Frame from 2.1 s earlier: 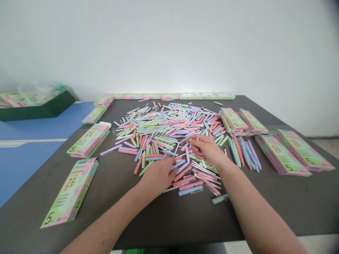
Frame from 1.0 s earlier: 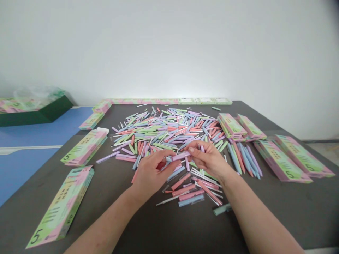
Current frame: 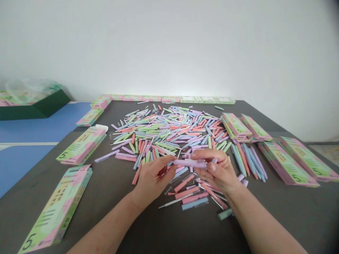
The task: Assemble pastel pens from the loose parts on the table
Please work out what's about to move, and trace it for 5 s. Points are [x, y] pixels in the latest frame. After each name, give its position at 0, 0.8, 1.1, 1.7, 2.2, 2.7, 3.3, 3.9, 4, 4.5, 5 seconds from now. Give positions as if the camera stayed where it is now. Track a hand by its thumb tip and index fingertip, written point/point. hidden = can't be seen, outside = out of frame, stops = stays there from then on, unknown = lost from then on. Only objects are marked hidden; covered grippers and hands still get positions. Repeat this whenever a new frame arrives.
purple pen barrel: [190, 163] [183, 152] [183, 155] [179, 162] [172, 164] [172, 159] [165, 156] [170, 166] [169, 165] [158, 158] [167, 162]
short purple pen grip section: [214, 162] [207, 151] [206, 151] [203, 155] [192, 159] [193, 164] [194, 164] [185, 164] [185, 164] [203, 153] [213, 149]
white ink refill: hidden hidden hidden hidden hidden [194, 177] [192, 174] [186, 164] [185, 162] [180, 155] [190, 151]
left hand: [173, 166]/[175, 160] [169, 158]/[176, 150] [174, 161]/[176, 155] [173, 165]/[174, 163] [170, 169]/[176, 157] [172, 157]/[174, 158] [172, 155]/[173, 168] [183, 167]/[183, 169] [182, 165]/[182, 168] [171, 157]/[171, 157] [172, 162]/[175, 159]
right hand: [206, 166]/[193, 158] [192, 150]/[188, 149] [192, 150]/[189, 150] [186, 156]/[183, 158] [177, 161]/[178, 165] [182, 157]/[180, 160] [190, 164]/[175, 149] [182, 176]/[166, 154] [184, 175]/[167, 155] [188, 154]/[186, 156] [196, 147]/[195, 150]

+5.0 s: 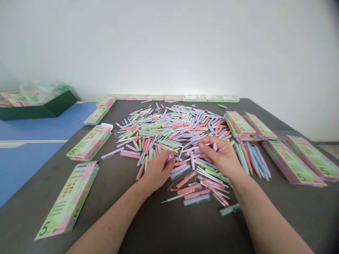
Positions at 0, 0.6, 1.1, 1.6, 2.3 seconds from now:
purple pen barrel: [169, 159] hidden hidden hidden [152, 190]
short purple pen grip section: [215, 147] [211, 150] [203, 154] stops
white ink refill: [192, 148] [187, 153] [186, 157] [185, 155] [182, 153]
right hand: [198, 144]/[197, 147] [195, 149]/[193, 150] [189, 154]/[188, 154] unknown

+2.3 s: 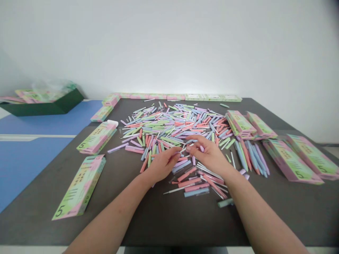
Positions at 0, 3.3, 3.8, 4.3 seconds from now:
short purple pen grip section: [202, 148] hidden outside [222, 150]
white ink refill: [183, 150] hidden hidden [195, 149]
left hand: [179, 156]/[182, 152] [173, 151]/[176, 148] [177, 153]/[179, 149] [184, 156]/[188, 152]
right hand: [189, 147]/[186, 140] outside outside [207, 143]/[199, 142]

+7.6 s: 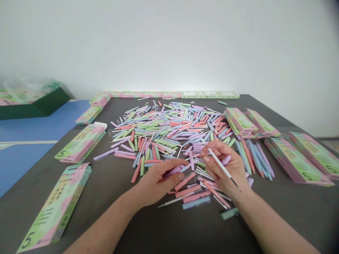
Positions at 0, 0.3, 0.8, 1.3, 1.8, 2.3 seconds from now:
short purple pen grip section: [226, 161] [216, 163] [221, 159] [208, 164] [205, 172] [205, 163]
white ink refill: [222, 167] [212, 170] [217, 161] [204, 169] [203, 157] [203, 164]
left hand: [183, 175]/[189, 166] [184, 173]/[185, 169] [180, 166]/[180, 168] [185, 173]/[185, 175] [183, 168]/[184, 170] [180, 166]/[179, 170]
right hand: [202, 159]/[205, 150] [193, 163]/[196, 154] [200, 156]/[199, 148] [189, 163]/[188, 157] [194, 158]/[191, 153] [189, 161]/[191, 164]

